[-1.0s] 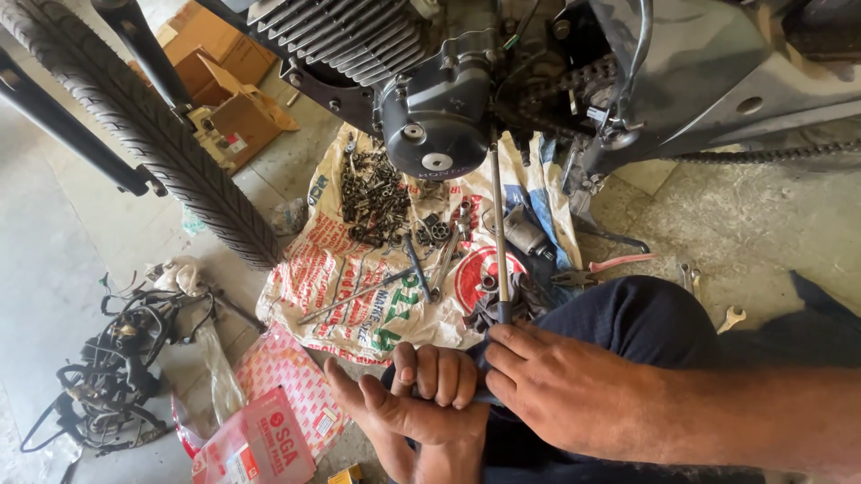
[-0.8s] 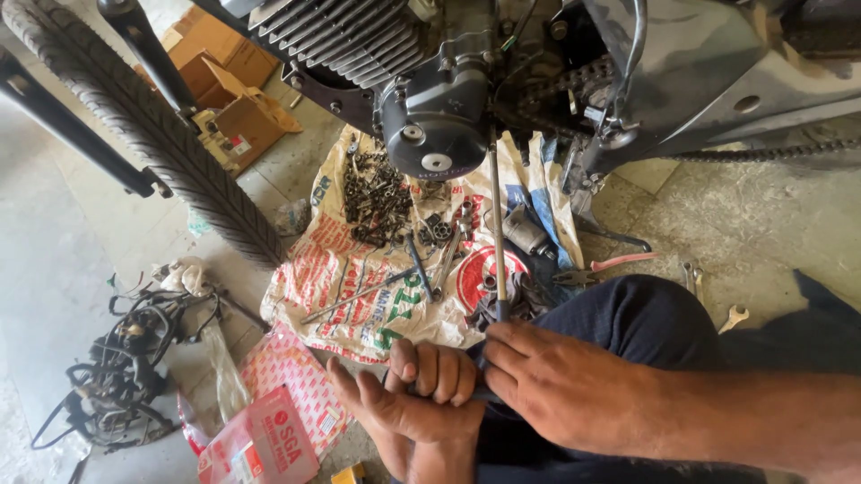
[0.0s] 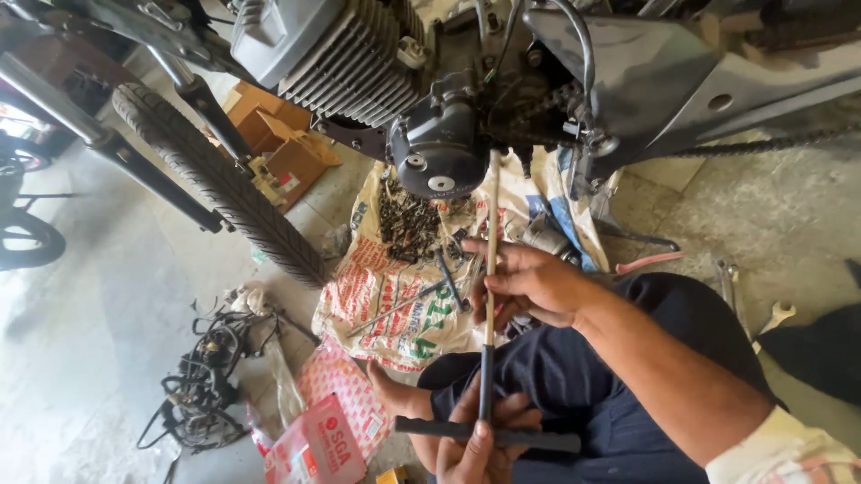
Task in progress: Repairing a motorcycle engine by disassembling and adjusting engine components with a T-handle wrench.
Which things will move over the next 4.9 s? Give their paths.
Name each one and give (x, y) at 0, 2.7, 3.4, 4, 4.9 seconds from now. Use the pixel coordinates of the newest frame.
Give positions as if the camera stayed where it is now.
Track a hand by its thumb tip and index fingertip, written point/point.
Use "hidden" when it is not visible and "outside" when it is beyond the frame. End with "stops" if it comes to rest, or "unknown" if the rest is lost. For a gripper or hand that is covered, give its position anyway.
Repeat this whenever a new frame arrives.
long T-handle socket wrench with black grip: (490, 320) (471, 276) (476, 282) stops
right hand: (491, 273)/(466, 239) (466, 312)/(451, 298) (474, 298)/(457, 285) (479, 282)/(464, 281) (478, 270)/(459, 265)

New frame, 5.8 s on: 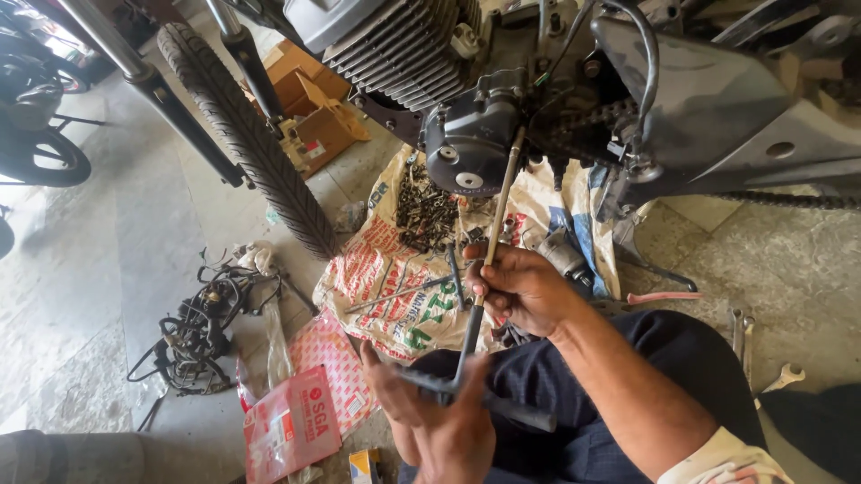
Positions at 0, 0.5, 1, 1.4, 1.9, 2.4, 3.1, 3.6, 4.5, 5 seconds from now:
long T-handle socket wrench with black grip: (484, 280) (480, 281) (483, 280) (484, 271) (482, 281) (478, 281) (485, 281) (489, 283) (496, 285) (501, 287)
left hand: (462, 380)/(465, 352) (478, 379)/(507, 354) (482, 372)/(501, 349) (469, 374)/(473, 350) (466, 402)/(386, 365) (488, 382)/(465, 352) (485, 382)/(410, 359) (414, 348)/(427, 333) (591, 421)/(561, 396) (618, 420)/(574, 410)
right hand: (488, 267)/(466, 258) (486, 261)/(463, 252) (490, 257)/(466, 243) (488, 252)/(466, 242) (488, 253)/(467, 240) (485, 248)/(460, 236) (493, 246)/(467, 233) (475, 388)/(474, 382) (479, 310)/(446, 352) (455, 312)/(430, 352)

